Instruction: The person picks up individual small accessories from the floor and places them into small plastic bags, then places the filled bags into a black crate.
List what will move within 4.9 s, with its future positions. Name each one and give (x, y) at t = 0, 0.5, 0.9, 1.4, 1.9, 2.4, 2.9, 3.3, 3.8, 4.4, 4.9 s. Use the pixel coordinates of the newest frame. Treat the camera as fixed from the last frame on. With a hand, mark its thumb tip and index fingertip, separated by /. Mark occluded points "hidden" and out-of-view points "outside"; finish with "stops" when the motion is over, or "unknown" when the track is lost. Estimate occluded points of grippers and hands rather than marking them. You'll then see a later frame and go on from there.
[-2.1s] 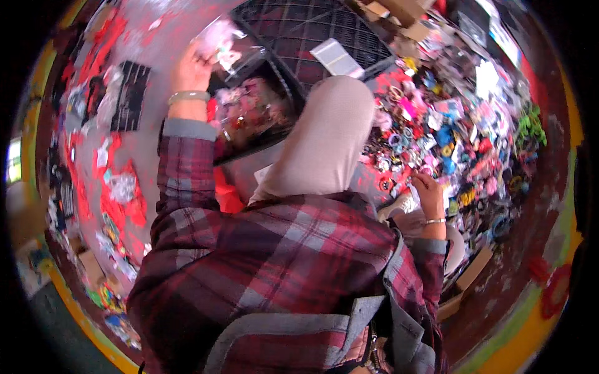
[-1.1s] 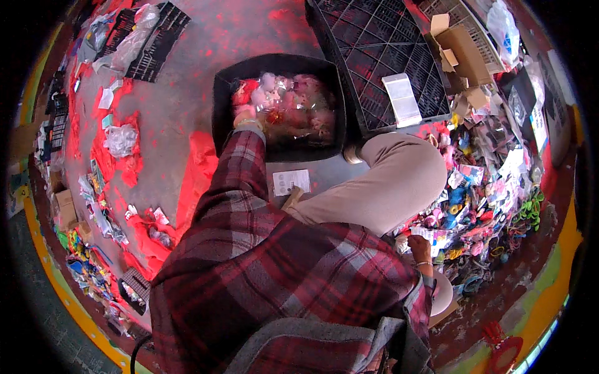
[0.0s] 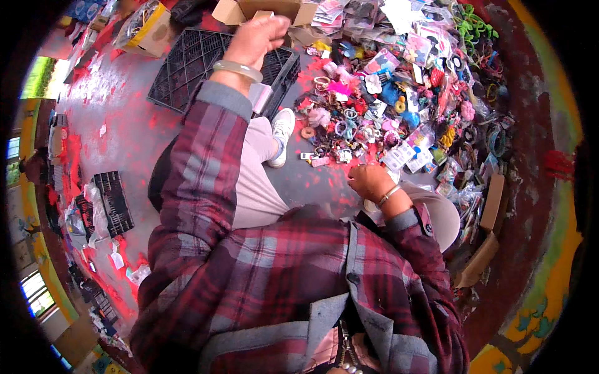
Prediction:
banded stack of clear plastic bags: (260, 97) (248, 91) (244, 93) (243, 93) (246, 93) (249, 95) (250, 97) (250, 98) (231, 90) (233, 96) (233, 97)
left hand: (272, 23)/(278, 23) (270, 95)/(265, 96) (263, 103)/(252, 97) (264, 102)/(262, 100) (243, 107)/(237, 114) (237, 76)/(226, 81) (238, 99)/(225, 102) (236, 102)/(224, 104) (222, 102)/(220, 106) (228, 116)/(232, 121) (228, 121)/(231, 124)
right hand: (350, 182)/(355, 180) (348, 186)/(351, 181) (344, 183)/(348, 177) stops

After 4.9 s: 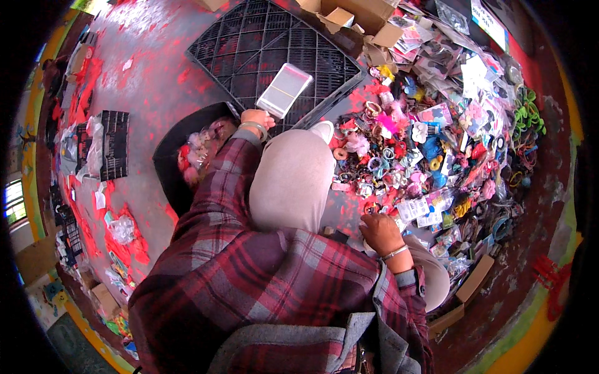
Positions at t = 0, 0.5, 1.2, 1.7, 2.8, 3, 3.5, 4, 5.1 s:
single clear plastic bag: hidden (279, 98) (268, 120) (284, 96) (466, 165) (461, 174) (467, 183) (452, 197) (441, 196)
left hand: (267, 111)/(269, 114) (261, 116)/(261, 116) (263, 141)/(257, 143) (254, 105)/(256, 109) (448, 127)/(445, 126) (446, 187)/(478, 160) (448, 182)/(452, 179) (455, 189)/(451, 192) (446, 182)/(444, 183)
right hand: (364, 226)/(367, 222) (363, 227)/(367, 224) (360, 230)/(365, 225) (375, 220)/(378, 215) (484, 196)/(478, 193) (479, 189)/(471, 185) (494, 197)/(492, 183) (466, 198)/(455, 195) (456, 194)/(450, 191)

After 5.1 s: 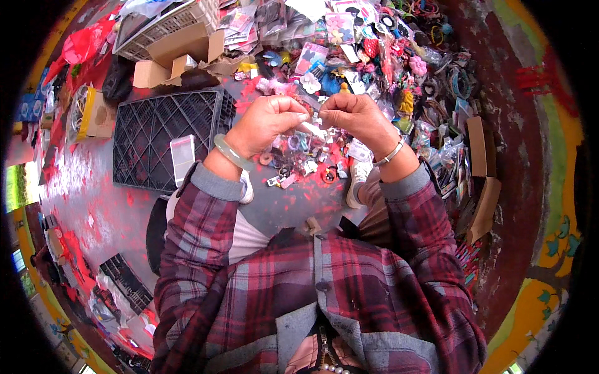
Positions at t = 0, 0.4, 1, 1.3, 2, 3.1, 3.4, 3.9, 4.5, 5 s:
single clear plastic bag: (314, 129) (312, 131) (312, 136) (312, 138) (312, 135) (317, 143) (316, 137) (306, 133) (261, 98) (205, 84)
left hand: (303, 116)/(309, 115) (306, 117)/(306, 120) (305, 122)/(307, 122) (305, 124)/(307, 121) (307, 120)/(315, 114) (322, 136)/(326, 117) (314, 129)/(323, 116) (296, 119)/(307, 113) (253, 96)/(263, 90) (182, 87)/(191, 79)
right hand: (323, 113)/(321, 116) (325, 113)/(322, 115) (325, 123)/(323, 122) (319, 129)/(318, 129) (321, 125)/(323, 125) (317, 123)/(324, 114) (322, 117)/(328, 113) (312, 116)/(333, 111) (260, 99)/(280, 89) (282, 123)/(282, 116)

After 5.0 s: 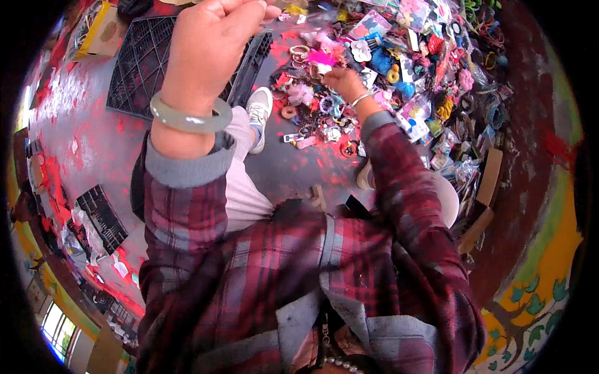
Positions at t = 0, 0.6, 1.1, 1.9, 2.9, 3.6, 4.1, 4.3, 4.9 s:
single clear plastic bag: (295, 9) (311, 4) (334, 7) (406, 76) (394, 104) (401, 102) (400, 108) (406, 106) (401, 115)
pink fluffy doll charm: (299, 93) (300, 92) (392, 70) (449, 89) (409, 107) (411, 104) (413, 109) (420, 107) (410, 119)
left hand: outside (279, 14)/(291, 11) outside (393, 67)/(382, 69) (396, 85)/(385, 99) (401, 84)/(398, 89) (407, 91)/(402, 101) (407, 85)/(406, 95) (413, 95)/(410, 102)
right hand: (324, 82)/(324, 75) (308, 93)/(312, 94) (412, 76)/(398, 74) (468, 102)/(458, 92) (424, 106)/(421, 114) (435, 100)/(425, 93) (416, 109)/(422, 103) (425, 101)/(432, 96) (409, 113)/(419, 103)

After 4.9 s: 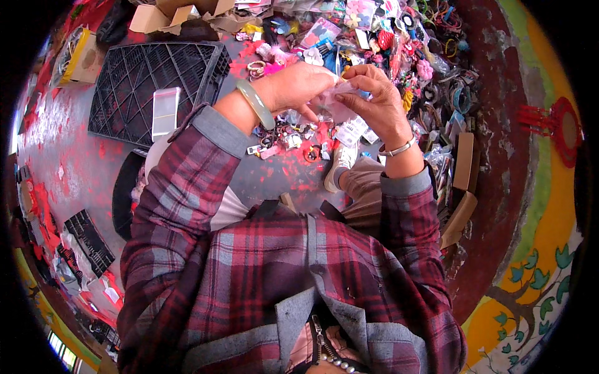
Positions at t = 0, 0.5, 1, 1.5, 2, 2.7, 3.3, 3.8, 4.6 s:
single clear plastic bag: (331, 101) (333, 90) (341, 48) (331, 37) (324, 40) (323, 57) (320, 36) (331, 43) (326, 31)
pink fluffy doll charm: (337, 101) (347, 90) (355, 62) (344, 57) (327, 49) (326, 66) (322, 48) (338, 63) (335, 60)
left hand: (336, 78)/(342, 88) (329, 53)/(330, 44) (327, 44)/(341, 41) (324, 42)/(330, 27) (310, 31)/(321, 21) (312, 48)/(333, 49) (305, 26)/(316, 24) (330, 40)/(339, 28) (344, 70)/(348, 61)
right hand: (340, 98)/(348, 86) (341, 92)/(337, 83) (365, 61)/(351, 49) (346, 59)/(341, 46) (359, 55)/(345, 56) (366, 51)/(351, 63) (365, 49)/(358, 45) (349, 65)/(343, 53) (336, 76)/(346, 55)

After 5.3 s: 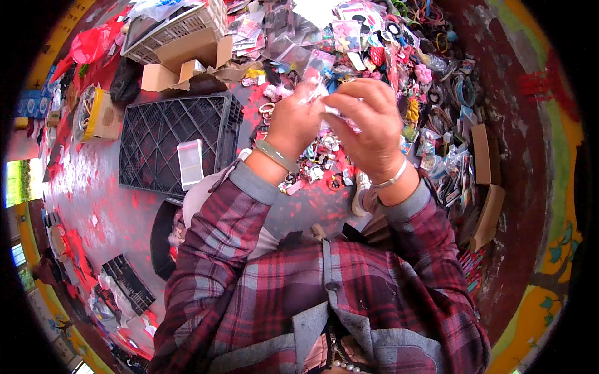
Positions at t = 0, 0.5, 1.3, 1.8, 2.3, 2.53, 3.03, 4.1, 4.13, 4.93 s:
single clear plastic bag: (305, 75) (297, 64) (283, 69) (310, 77) (315, 82) (321, 82) (307, 86) (311, 82) (312, 81) (324, 83)
pink fluffy doll charm: (322, 98) (312, 92) (293, 76) (322, 90) (325, 95) (332, 95) (317, 97) (315, 90) (315, 90) (326, 88)
left hand: (323, 99)/(318, 87) (315, 97)/(308, 83) (282, 68)/(287, 57) (315, 90)/(323, 76) (329, 99)/(338, 89) (304, 77)/(319, 78) (290, 75)/(307, 70) (297, 79)/(310, 74) (297, 79)/(307, 73) (313, 88)/(325, 82)
right hand: (332, 113)/(332, 104) (343, 101)/(347, 97) (333, 111)/(333, 95) (336, 103)/(327, 87) (341, 100)/(334, 90) (344, 95)/(337, 86) (332, 105)/(325, 96) (330, 101)/(328, 95) (329, 100)/(329, 91) (332, 100)/(336, 92)

